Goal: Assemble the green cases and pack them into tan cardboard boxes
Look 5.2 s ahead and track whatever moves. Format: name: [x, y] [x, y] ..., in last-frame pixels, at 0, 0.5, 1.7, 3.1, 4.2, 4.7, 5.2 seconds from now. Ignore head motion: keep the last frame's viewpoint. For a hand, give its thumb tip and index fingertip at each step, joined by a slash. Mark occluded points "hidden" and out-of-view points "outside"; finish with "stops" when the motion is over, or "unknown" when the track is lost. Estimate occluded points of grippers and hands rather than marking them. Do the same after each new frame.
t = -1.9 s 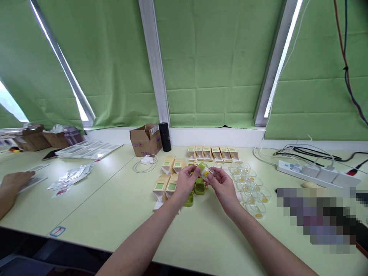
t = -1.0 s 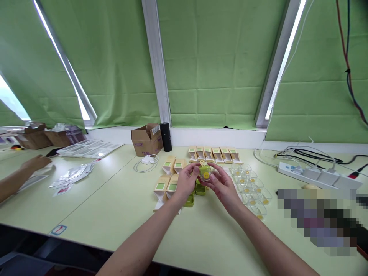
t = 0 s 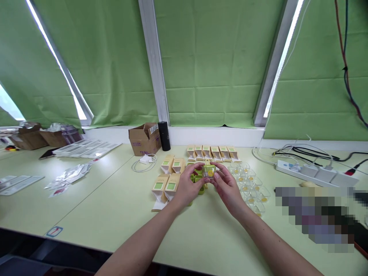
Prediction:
green case with clear cover: [209, 172] [215, 171] [208, 179] [213, 200] stops
small tan cardboard box with green label: [190, 152] [190, 152] [190, 152] [190, 152] hidden [192, 135] [219, 156]
left hand: [209, 178]/[205, 165] [202, 171]/[201, 165] [204, 182]/[209, 173] [208, 180]/[208, 173] unknown
right hand: [214, 173]/[212, 164] [222, 169]/[214, 170] [232, 166]/[234, 158] [233, 167]/[228, 162] [222, 174]/[217, 170] [222, 170]/[218, 167] [221, 158]/[221, 158]

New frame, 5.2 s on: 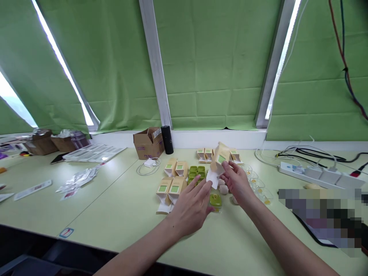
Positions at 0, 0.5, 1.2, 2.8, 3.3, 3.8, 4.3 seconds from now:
small tan cardboard box with green label: [220, 159] [217, 159] [211, 178] [210, 165] [208, 165] [210, 165] [210, 167]
left hand: [214, 208]/[217, 190] [211, 173]/[206, 159] [201, 180]/[207, 181] unknown
right hand: [223, 161]/[223, 161] [216, 170]/[220, 158] [224, 183]/[225, 168] [215, 175]/[213, 165] [215, 178]/[211, 166] stops

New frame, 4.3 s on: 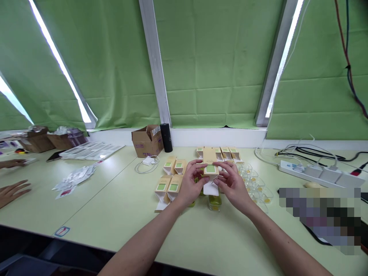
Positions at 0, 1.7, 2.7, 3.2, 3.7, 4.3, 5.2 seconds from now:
small tan cardboard box with green label: [210, 165] [211, 165] [210, 166] [211, 165] [211, 166] [210, 165] [200, 163]
left hand: [211, 178]/[208, 167] [210, 181]/[206, 163] [210, 178]/[204, 164] [210, 179]/[205, 164] [211, 178]/[206, 164] [209, 176]/[207, 167] [205, 170]/[195, 158]

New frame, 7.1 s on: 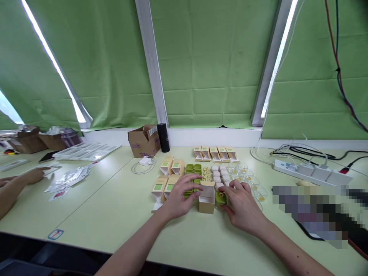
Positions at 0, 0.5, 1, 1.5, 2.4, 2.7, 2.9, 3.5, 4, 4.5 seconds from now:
green case with clear cover: [221, 199] [225, 186] [209, 183] [209, 186] [208, 193] [207, 195] [206, 196] [206, 197] stops
left hand: [199, 193]/[204, 194] [200, 190]/[203, 182] [199, 189]/[203, 177] [198, 190]/[203, 177] [193, 194]/[203, 176] [193, 194]/[204, 175] [193, 195]/[204, 176] stops
right hand: [227, 205]/[219, 194] [229, 190]/[228, 181] [214, 186]/[215, 175] [215, 190]/[216, 178] [213, 200]/[210, 193] [212, 191]/[208, 194] [211, 191]/[209, 195] [210, 190]/[209, 198] [218, 183]/[217, 181] [214, 184]/[216, 180]

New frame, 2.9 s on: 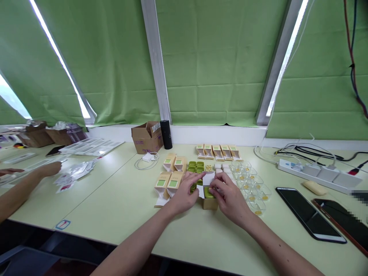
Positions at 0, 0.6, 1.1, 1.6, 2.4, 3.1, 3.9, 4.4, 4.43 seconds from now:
left hand: [196, 191]/[208, 173] [197, 191]/[208, 173] [198, 188]/[207, 173] [207, 191]/[205, 175] [206, 191]/[203, 178] [203, 193]/[207, 189] [205, 194]/[205, 195] [204, 197]/[206, 199] [204, 197]/[206, 200]
right hand: [214, 188]/[212, 192] [213, 187]/[212, 195] [221, 180]/[220, 178] [218, 181]/[220, 178] [214, 189]/[217, 181] [221, 188]/[219, 186] [221, 195]/[219, 196] [222, 196]/[219, 199] [222, 196]/[219, 199]

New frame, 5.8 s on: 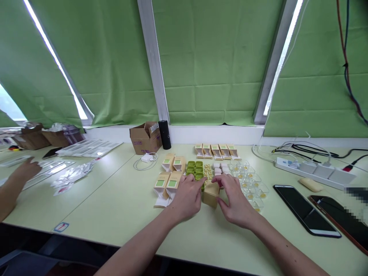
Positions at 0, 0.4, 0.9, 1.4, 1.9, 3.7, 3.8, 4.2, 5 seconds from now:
small tan cardboard box with green label: [211, 195] [213, 196] [215, 194] [214, 195] [205, 163] hidden [190, 151] [190, 151] [191, 148]
left hand: [200, 191]/[209, 180] [199, 191]/[207, 187] [199, 192]/[204, 193] [213, 200]/[217, 180] [206, 165]/[208, 154] unknown
right hand: [222, 200]/[214, 185] [227, 195]/[218, 181] [228, 185]/[222, 175] [230, 182]/[228, 173] [230, 180]/[230, 169] [224, 186]/[222, 173] [224, 186]/[222, 174] [221, 192]/[216, 179] [210, 206]/[209, 206]

